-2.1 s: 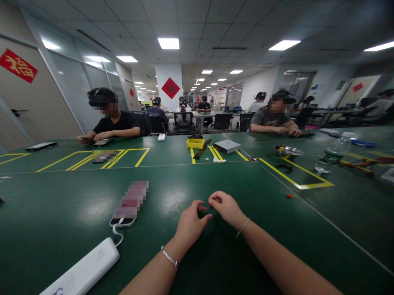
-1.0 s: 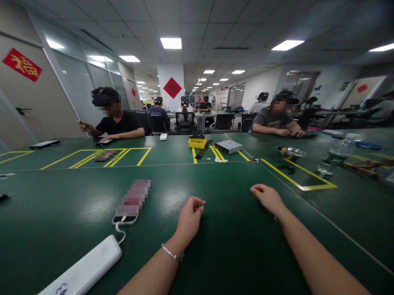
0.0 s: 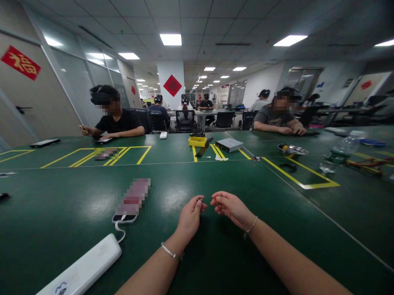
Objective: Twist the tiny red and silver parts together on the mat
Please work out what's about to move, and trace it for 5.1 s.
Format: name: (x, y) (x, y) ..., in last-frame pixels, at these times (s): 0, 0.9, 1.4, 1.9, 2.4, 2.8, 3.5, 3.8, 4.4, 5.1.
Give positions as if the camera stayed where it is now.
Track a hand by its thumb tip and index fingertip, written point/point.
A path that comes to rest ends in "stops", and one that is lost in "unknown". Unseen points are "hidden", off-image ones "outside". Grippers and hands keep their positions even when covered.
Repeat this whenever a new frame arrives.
tiny red plastic part: (214, 199) (208, 203) (210, 201) (205, 205) (202, 205) (203, 205) hidden hidden (303, 203) (303, 203)
tiny silver metal part: (201, 201) (203, 198) (203, 205) (201, 206) (198, 204) (200, 202) hidden hidden (310, 203) hidden
left hand: (201, 201)/(204, 198) (202, 200)/(204, 197) (204, 206)/(203, 203) (201, 208)/(204, 208) (198, 207)/(198, 199) (203, 209)/(202, 199) (199, 204)/(197, 196) (198, 203)/(198, 198) (201, 208)/(202, 198) (202, 210)/(204, 201)
right hand: (215, 198)/(214, 198) (210, 204)/(210, 201) (211, 201)/(210, 201) (206, 203)/(204, 204) (205, 204)/(198, 204) (205, 205)/(203, 200) (300, 199)/(299, 199) (300, 197)/(302, 197) (215, 209)/(211, 198) (299, 197)/(306, 196)

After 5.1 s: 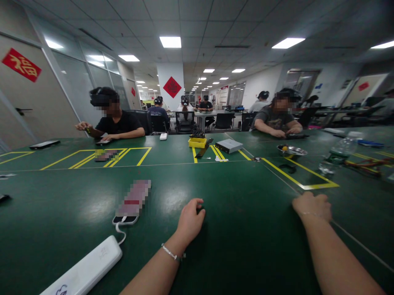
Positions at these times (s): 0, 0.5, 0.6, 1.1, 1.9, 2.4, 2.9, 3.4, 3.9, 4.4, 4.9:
tiny red plastic part: (304, 203) (304, 203) (304, 203) (304, 203) (242, 204) (213, 204) (211, 204) (214, 200) (213, 202) (210, 207) (206, 205)
tiny silver metal part: hidden hidden hidden hidden (199, 202) (202, 203) (206, 202) (205, 201) (206, 205) hidden hidden
left hand: (203, 211)/(204, 202) (203, 211)/(205, 205) (203, 211)/(205, 204) (210, 215)/(210, 211) (197, 206)/(202, 199) (199, 205)/(206, 199) (203, 204)/(207, 202) (206, 205)/(204, 201) (208, 209)/(207, 205) (207, 210)/(211, 209) (204, 207)/(206, 207)

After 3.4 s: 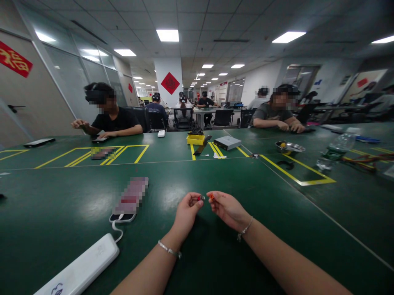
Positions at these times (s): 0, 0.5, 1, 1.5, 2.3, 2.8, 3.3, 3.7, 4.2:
tiny red plastic part: (211, 197) (210, 199) (206, 204) (203, 202) (202, 202) (228, 200) (257, 197) (282, 195) (282, 195)
tiny silver metal part: (203, 197) (204, 202) hidden hidden hidden hidden hidden (295, 196) hidden
left hand: (203, 202)/(201, 197) (206, 206)/(205, 202) (204, 207)/(209, 206) (201, 203)/(203, 203) (203, 205)/(203, 203) (199, 205)/(200, 197) (200, 206)/(199, 195) (200, 203)/(199, 192) (201, 204)/(198, 192)
right hand: (212, 193)/(209, 195) (210, 194)/(210, 200) (208, 195)/(209, 204) (210, 198)/(203, 198) (205, 200)/(203, 198) (287, 189)/(288, 188) (266, 183)/(272, 176) (201, 216)/(196, 204) (282, 191)/(291, 190)

